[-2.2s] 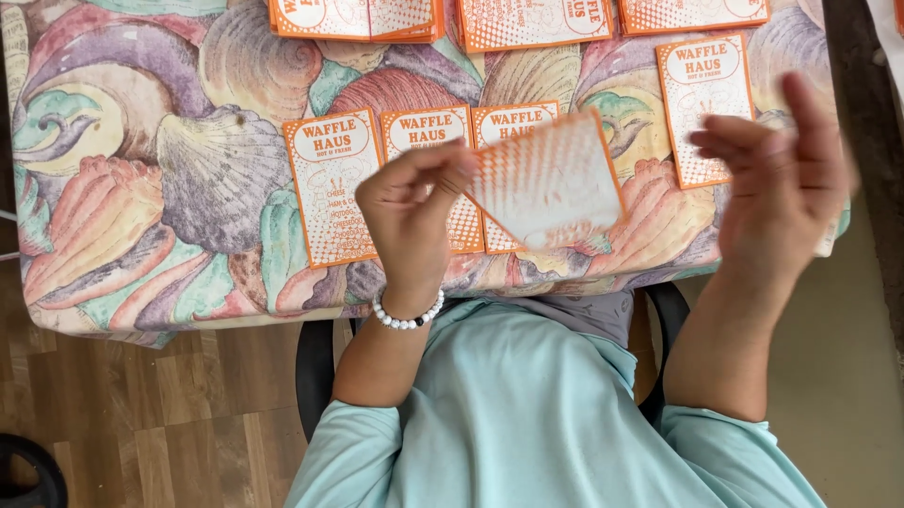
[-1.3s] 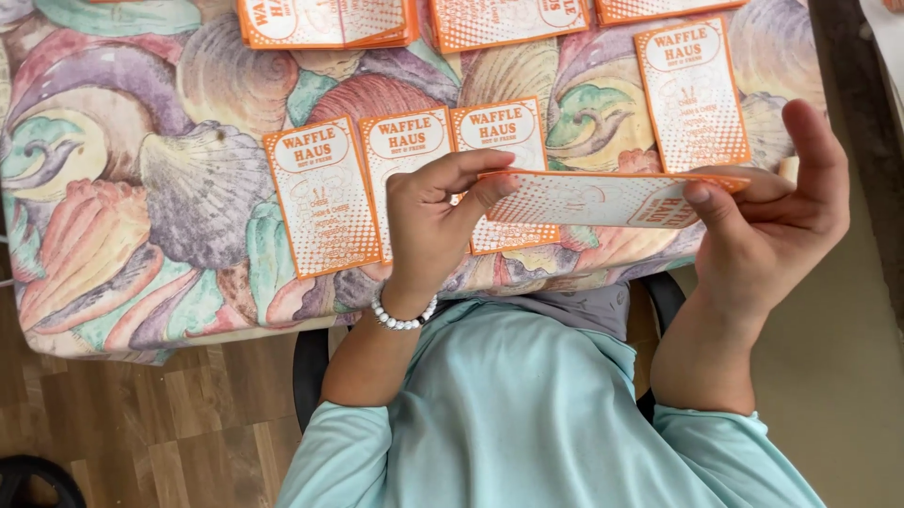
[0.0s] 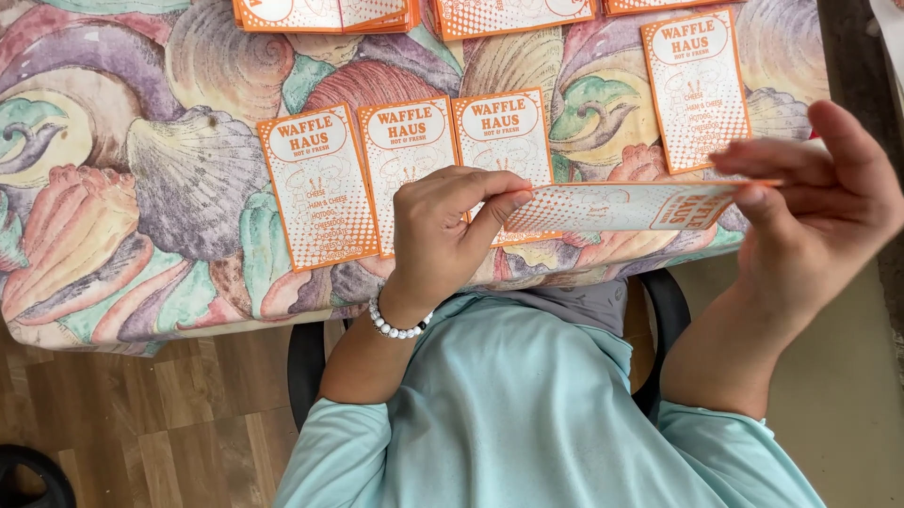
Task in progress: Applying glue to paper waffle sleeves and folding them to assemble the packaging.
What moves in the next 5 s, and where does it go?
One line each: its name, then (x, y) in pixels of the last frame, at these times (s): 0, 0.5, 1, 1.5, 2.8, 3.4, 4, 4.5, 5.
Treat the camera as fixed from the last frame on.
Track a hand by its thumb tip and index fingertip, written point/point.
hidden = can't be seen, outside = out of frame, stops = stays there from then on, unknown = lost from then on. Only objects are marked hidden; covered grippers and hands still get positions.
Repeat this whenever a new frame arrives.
orange and white paper waffle sleeve: (629, 206) (561, 218) (580, 205) (578, 195) (549, 179) (566, 195) (568, 177) (572, 216) (583, 206)
left hand: (524, 192)/(521, 188) (528, 202)/(525, 197) (484, 181)/(481, 181) (486, 176)/(485, 169) (437, 161)/(435, 162) (462, 180)/(458, 178) (468, 168)/(468, 169) (495, 189)/(489, 192) (477, 182)/(474, 178)
right hand: (742, 195)/(823, 103) (555, 188)/(558, 196) (659, 196)/(724, 99) (660, 162)/(726, 99) (806, 120)/(775, 100) (642, 156)/(739, 69) (755, 107)/(817, 79) (657, 157)/(634, 182) (657, 196)/(716, 88)

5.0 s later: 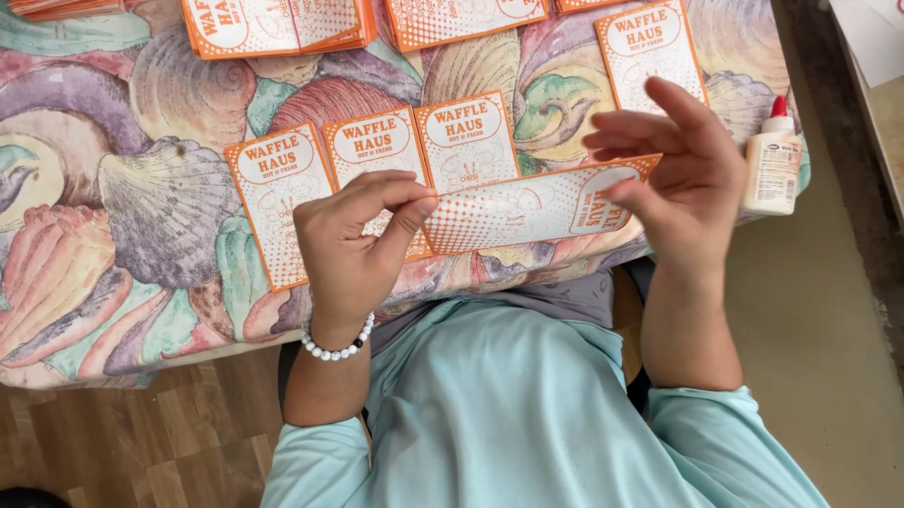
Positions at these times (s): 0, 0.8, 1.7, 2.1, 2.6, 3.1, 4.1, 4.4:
orange and white paper waffle sleeve: (537, 209) (544, 215) (523, 198) (525, 193) (524, 205) (485, 212) (671, 177) (672, 92)
left hand: (431, 195)/(429, 190) (445, 201)/(441, 201) (420, 198)/(416, 195) (430, 197)/(420, 167) (435, 195)/(436, 192) (454, 193)/(463, 187) (505, 214)/(492, 144) (523, 254)/(516, 220)
right hand: (609, 193)/(654, 83) (638, 176)/(731, 101) (718, 147)/(836, 63) (641, 148)/(724, 84) (653, 149)/(749, 73) (496, 186)/(515, 180) (704, 162)/(764, 38) (709, 60)/outside

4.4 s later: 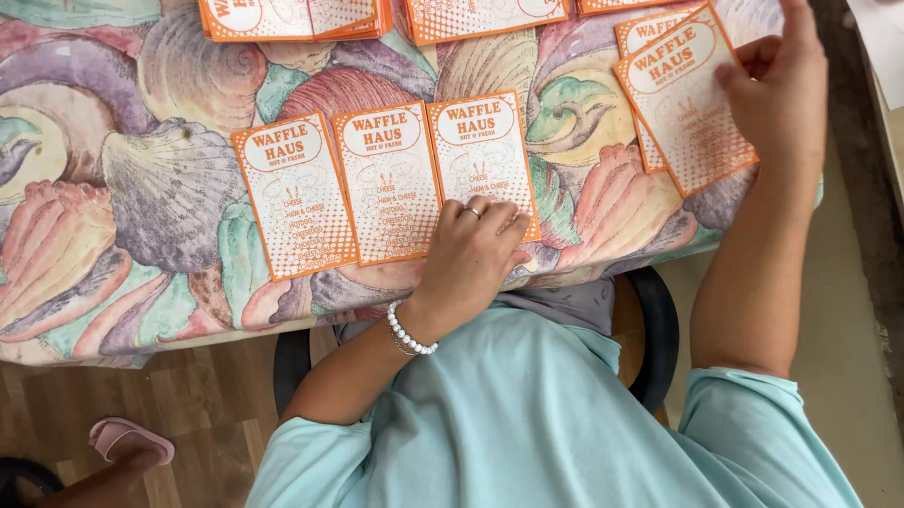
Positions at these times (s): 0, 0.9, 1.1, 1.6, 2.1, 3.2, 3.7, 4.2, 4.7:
orange and white paper waffle sleeve: (483, 167) (478, 155) (514, 151) (558, 140) (571, 135) (578, 144) (580, 142) (569, 141) (562, 140)
white glue bottle with red tip: (779, 180) (779, 180) (779, 180) (779, 180) (779, 180) (779, 180) (800, 180) (790, 216) (528, 204)
left hand: (530, 257)/(525, 222) (522, 217)/(548, 190) (549, 214)/(575, 178) (572, 210)/(579, 192) (540, 202)/(556, 179) (513, 270)/(503, 225) (501, 282)/(503, 234) (500, 292)/(507, 235) (499, 293)/(508, 237)
right hand: (730, 71)/outside (618, 172)/(639, 138) (589, 180)/(597, 145) (601, 186)/(604, 150) (592, 199)/(621, 151) (704, 191)/(750, 149) (803, 203)/(816, 192) (860, 219)/(832, 233) (568, 198)/(599, 166)

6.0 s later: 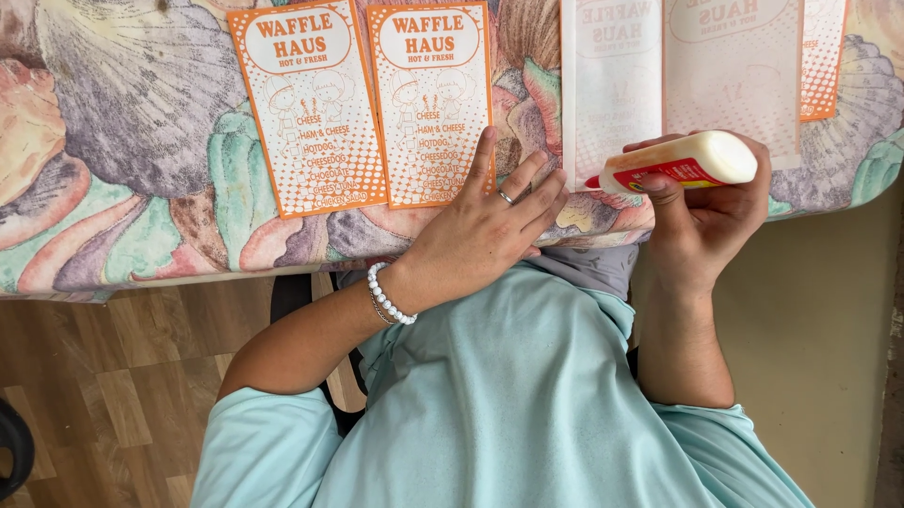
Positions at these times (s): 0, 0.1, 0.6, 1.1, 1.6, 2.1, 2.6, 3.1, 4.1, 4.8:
orange and white paper waffle sleeve: (667, 85) (667, 86) (666, 87) (663, 92) (660, 93) (660, 93) (648, 68) (639, 52) (610, 115) (609, 88)
white glue bottle with red tip: (675, 164) (681, 162) (738, 163) (788, 158) (850, 155) (764, 144) (658, 130) (649, 104) (628, 23) hidden
left hand: (538, 255)/(569, 191) (537, 253)/(564, 192) (538, 253)/(567, 191) (537, 252)/(565, 190) (535, 246)/(563, 191) (535, 236)/(559, 188) (526, 219)/(561, 186) (532, 219)/(559, 186) stops
right hand: (645, 164)/(701, 147) (654, 166)/(706, 144) (717, 161)/(777, 151) (772, 155)/(834, 147) (865, 141)/outside unknown

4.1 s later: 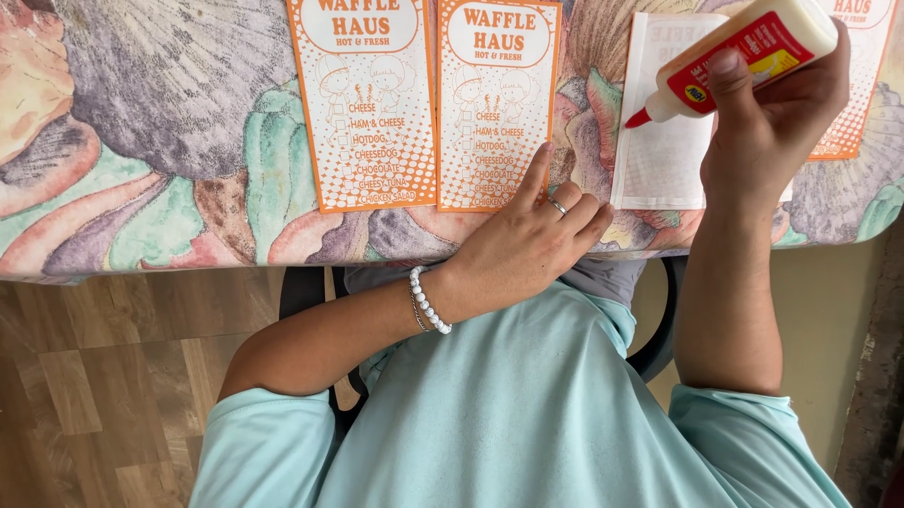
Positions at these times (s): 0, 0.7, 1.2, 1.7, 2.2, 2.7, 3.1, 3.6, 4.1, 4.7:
orange and white paper waffle sleeve: (674, 141) (679, 115) (678, 111) (760, 117) (719, 122) outside outside (751, 252) (767, 230) (826, 261)
white glue bottle with red tip: (734, 59) hidden hidden hidden (894, 210) (875, 192) (902, 200) outside stops
left hand: (582, 235)/(609, 204) (583, 233)/(610, 205) (582, 234)/(608, 206) (700, 149)/(671, 168) (707, 54)/outside (837, 29)/outside outside (752, 155)/(810, 121) (784, 201)/(863, 105) (772, 208)/(748, 193)

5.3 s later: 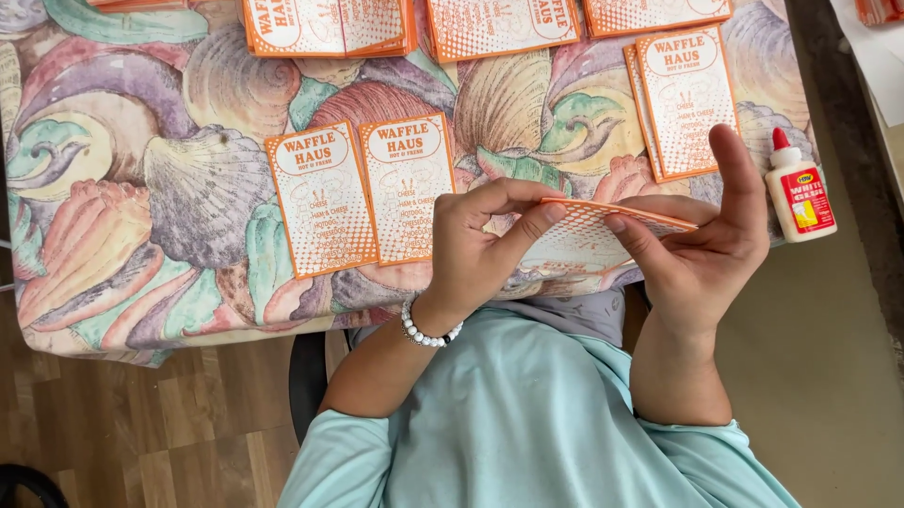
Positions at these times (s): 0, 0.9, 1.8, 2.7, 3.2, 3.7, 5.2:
orange and white paper waffle sleeve: (590, 236) (564, 247) (556, 238) (564, 246) (533, 223) (571, 208) (465, 215)
left hand: (562, 209)/(558, 196) (556, 219)/(538, 150) (513, 208)/(486, 155) (523, 222)/(489, 155) (491, 198)/(451, 137) (445, 185)/(426, 148) (387, 335)/(380, 310)
right hand: (611, 215)/(722, 139) (574, 221)/(678, 125) (636, 194)/(742, 110) (646, 202)/(714, 123) (574, 228)/(627, 123) (596, 181)/(664, 103) (506, 226)/(506, 154)

